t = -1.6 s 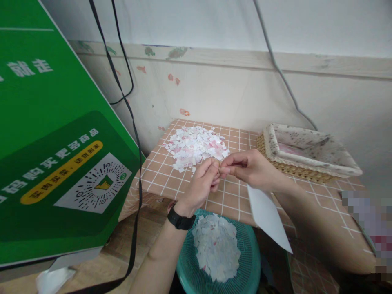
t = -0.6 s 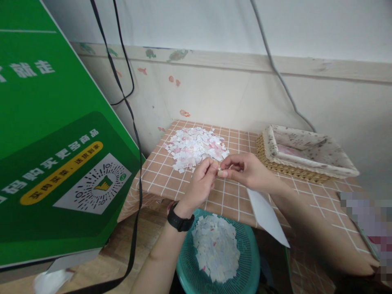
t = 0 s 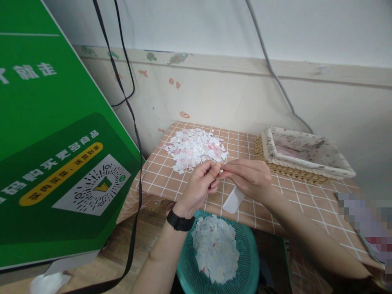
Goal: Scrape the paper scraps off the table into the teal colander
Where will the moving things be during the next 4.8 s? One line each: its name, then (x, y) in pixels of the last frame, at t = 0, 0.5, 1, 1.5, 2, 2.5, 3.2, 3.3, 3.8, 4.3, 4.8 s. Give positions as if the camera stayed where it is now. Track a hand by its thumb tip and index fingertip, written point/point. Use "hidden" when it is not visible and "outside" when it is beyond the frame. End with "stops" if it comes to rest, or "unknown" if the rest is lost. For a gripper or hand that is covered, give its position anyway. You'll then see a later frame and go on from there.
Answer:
white plastic scraper: (234, 200) (238, 203) (261, 207) (258, 205) (264, 205) (262, 204) (245, 201) (242, 202) (239, 208) stops
left hand: (221, 166)/(218, 174) (221, 165)/(221, 173) (226, 169)/(227, 180) (224, 168)/(223, 179) (223, 170)/(223, 180) (224, 173)/(222, 183) (214, 172)/(219, 177) (213, 172)/(218, 178) (214, 178)/(218, 183) (212, 177)/(216, 185) (210, 176)/(213, 183)
right hand: (224, 175)/(219, 169) (222, 173)/(221, 170) (226, 180)/(228, 171) (223, 177)/(227, 173) (224, 181)/(227, 174) (223, 183)/(227, 179) (217, 176)/(218, 173) (217, 176)/(217, 172) (218, 178)/(217, 177) stops

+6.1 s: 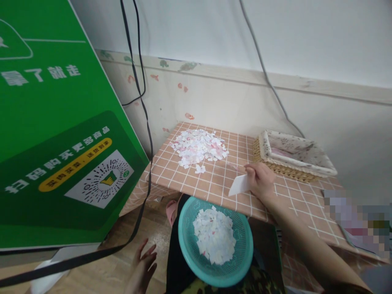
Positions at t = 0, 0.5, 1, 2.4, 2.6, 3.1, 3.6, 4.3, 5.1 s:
teal plastic colander: (216, 240) hidden hidden (195, 240) (194, 234) stops
white plastic scraper: (240, 185) (230, 162) (219, 160) (211, 164) (212, 162) (212, 174) (213, 164) (213, 165) (208, 171)
right hand: (247, 167)/(244, 169) (239, 162)/(241, 161) (227, 161)/(228, 161) (215, 164)/(215, 160) (219, 166)/(216, 162) (220, 170)/(216, 167) (218, 163)/(216, 160) (220, 166)/(218, 164) (212, 169)/(209, 168)

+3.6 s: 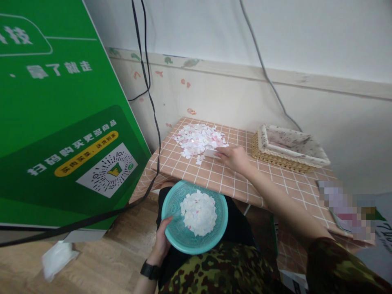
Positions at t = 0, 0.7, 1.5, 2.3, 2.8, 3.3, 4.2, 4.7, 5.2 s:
white plastic scraper: (213, 154) (213, 155) (208, 159) (208, 158) (206, 161) (207, 159) (212, 152) (206, 150) (211, 156)
right hand: (218, 153)/(216, 151) (219, 154)/(218, 154) (212, 157)/(209, 156) (212, 156)/(209, 156) (212, 159)/(209, 158) (212, 158)/(209, 157) (215, 150)/(212, 147) (210, 149)/(208, 149) (215, 154)/(211, 153)

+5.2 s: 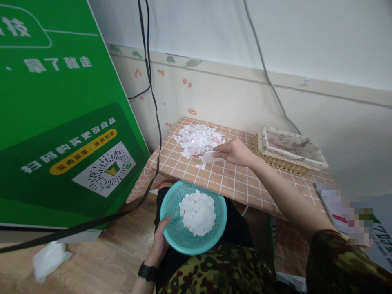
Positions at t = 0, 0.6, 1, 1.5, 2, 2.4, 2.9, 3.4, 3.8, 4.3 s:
teal plastic colander: (194, 217) (194, 217) (193, 217) (194, 217) (195, 217) (195, 219) (197, 220) (199, 221) (201, 221) (203, 222)
white plastic scraper: (212, 157) (214, 158) (215, 160) (211, 167) (218, 167) (236, 161) (220, 162) (220, 167) (222, 174) (226, 176)
small clump of paper scraps: (201, 167) (201, 167) (201, 167) (201, 167) (201, 167) (201, 167) (212, 168) (213, 170) (214, 174) (214, 175)
left hand: (171, 216)/(176, 214) (171, 217)/(175, 214) (172, 216)/(176, 214) (171, 216)/(176, 213) (172, 217)/(176, 214) (174, 217)/(177, 213) (174, 215)/(176, 213) (174, 215)/(178, 213) (179, 218)/(183, 212) (181, 220)/(183, 214)
right hand: (216, 155)/(212, 154) (220, 156)/(216, 155) (220, 158)/(217, 158) (212, 160)/(210, 158) (221, 158)/(219, 156) (237, 153)/(235, 150) (223, 166)/(219, 162) (226, 168)/(221, 167) (237, 179)/(228, 174) (237, 182)/(230, 177)

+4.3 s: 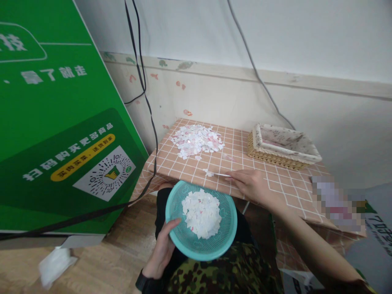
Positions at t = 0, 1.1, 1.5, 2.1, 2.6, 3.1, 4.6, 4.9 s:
white plastic scraper: (220, 174) (215, 179) (210, 155) (206, 156) (205, 159) (205, 161) (207, 151) (204, 151)
left hand: (179, 218)/(181, 213) (172, 215)/(177, 211) stops
right hand: (231, 179)/(225, 174) (223, 182)/(216, 176) (213, 155)/(210, 152) (211, 155)/(207, 153) (209, 157)/(206, 156) (208, 157)/(205, 156) (211, 148)/(210, 150) (209, 148)/(207, 149)

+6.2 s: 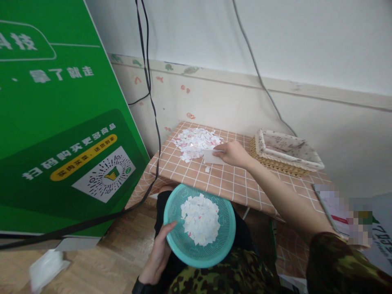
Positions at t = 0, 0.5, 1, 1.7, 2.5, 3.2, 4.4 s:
white plastic scraper: (213, 157) (216, 162) (220, 167) (225, 167) (228, 175) (217, 182) (233, 162)
small white paper scrap: (208, 170) (208, 170) (208, 170) (211, 173) (216, 178) hidden hidden
right hand: (216, 153)/(217, 157) (217, 156)/(216, 158) (222, 157)/(221, 156) (228, 157)/(227, 155) (236, 179)/(231, 175) (221, 179)/(216, 172) (236, 167)/(236, 157)

